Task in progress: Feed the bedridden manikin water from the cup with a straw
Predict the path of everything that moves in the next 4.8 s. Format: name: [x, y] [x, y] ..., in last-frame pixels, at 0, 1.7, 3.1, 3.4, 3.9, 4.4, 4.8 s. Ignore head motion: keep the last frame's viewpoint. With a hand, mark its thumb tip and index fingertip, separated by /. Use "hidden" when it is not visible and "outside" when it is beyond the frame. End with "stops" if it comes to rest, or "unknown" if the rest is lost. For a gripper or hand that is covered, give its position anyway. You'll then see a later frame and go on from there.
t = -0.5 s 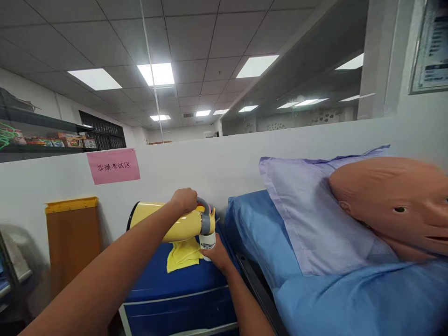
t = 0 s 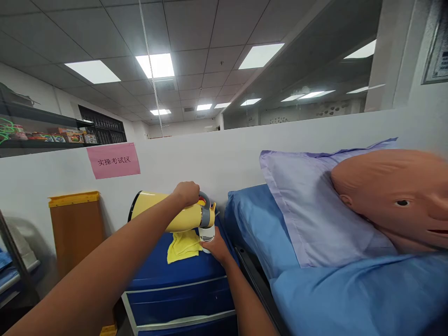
yellow thermos jug: [175, 214] [149, 217] [334, 274] stops
white cup with straw: [207, 236] [207, 234] outside outside outside outside outside
yellow cloth: [184, 246] [184, 246] [284, 264] [389, 283] [409, 281] [408, 285] [410, 285]
left hand: [198, 198]/[195, 195] [133, 202]/[133, 210] [271, 243]/[278, 244] [354, 253]/[358, 251] [403, 277]/[393, 265] [400, 278]/[396, 269] [399, 277]/[397, 268]
right hand: [202, 242]/[208, 229] [201, 242]/[207, 229] outside/[443, 272] outside outside outside outside

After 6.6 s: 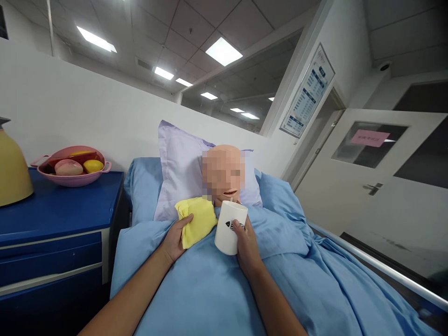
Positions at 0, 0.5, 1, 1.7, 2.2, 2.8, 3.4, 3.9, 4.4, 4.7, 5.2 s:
white cup with straw: [231, 228] [231, 228] [231, 228] [230, 228] [234, 229] [246, 228] stops
yellow cloth: [197, 220] [197, 221] [197, 221] [196, 220] [198, 221] [246, 188] [234, 200] [242, 195] [246, 197] [245, 190] [233, 199]
right hand: [233, 219]/[236, 204] [233, 218]/[233, 207] [234, 218]/[233, 208] [232, 219]/[232, 208] [236, 220]/[237, 210] [254, 217]/[253, 211] stops

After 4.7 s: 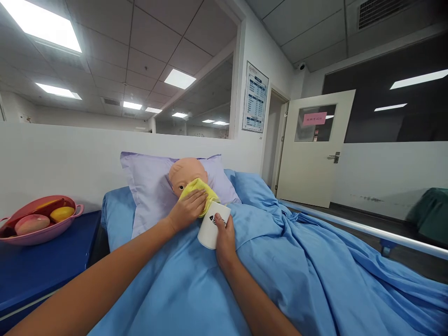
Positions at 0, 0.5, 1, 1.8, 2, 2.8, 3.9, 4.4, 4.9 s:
white cup with straw: [214, 225] [213, 225] [212, 225] [200, 233] stops
yellow cloth: [200, 194] [196, 205] [194, 204] [167, 238] [165, 244] [164, 248] stops
left hand: [208, 207]/[213, 201] [200, 216]/[209, 210] [200, 213]/[208, 209] [162, 232]/[169, 227] [158, 244]/[165, 238] [151, 265]/[158, 252] stops
right hand: [216, 213]/[217, 210] [216, 214]/[217, 209] [215, 214]/[216, 209] [197, 227]/[201, 215] [196, 227]/[199, 216] [193, 227]/[197, 216] [195, 224]/[196, 216] [192, 226]/[194, 216] [196, 223]/[198, 216]

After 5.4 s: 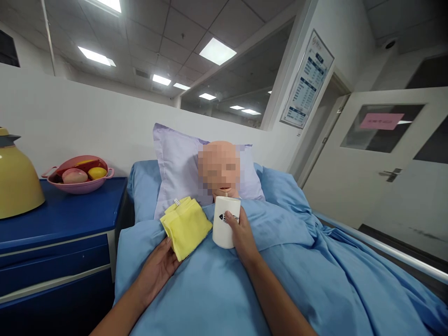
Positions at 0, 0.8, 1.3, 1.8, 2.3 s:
white cup with straw: [226, 222] [247, 218] [243, 219] [240, 218] [160, 230]
yellow cloth: [186, 227] [243, 194] [239, 195] [218, 200] [81, 203]
left hand: [174, 234]/[181, 226] [239, 200]/[248, 197] [240, 195]/[247, 198] [217, 208]/[222, 210] [79, 192]/[88, 192]
right hand: [226, 210]/[226, 204] [253, 208]/[253, 204] [248, 208]/[250, 202] [244, 208]/[246, 203] [158, 225]/[170, 215]

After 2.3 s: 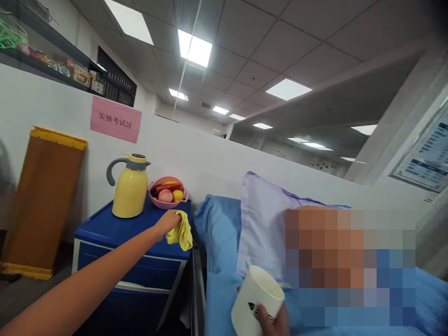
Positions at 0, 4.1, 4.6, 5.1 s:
white cup with straw: [257, 303] [176, 221] stops
yellow cloth: [181, 231] [129, 219] stops

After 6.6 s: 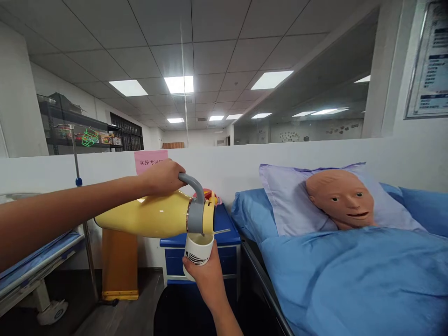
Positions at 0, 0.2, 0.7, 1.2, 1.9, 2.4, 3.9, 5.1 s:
yellow thermos jug: [158, 216] [159, 213] [169, 210] [172, 209] [179, 207] [181, 208] [177, 211] [178, 211]
left hand: [184, 180]/[176, 187] [190, 180]/[179, 186] [201, 183]/[192, 188] [205, 183]/[195, 187] [210, 184]/[202, 187] [213, 185]/[205, 187] [165, 190]/[166, 197] [208, 233]/[208, 223]

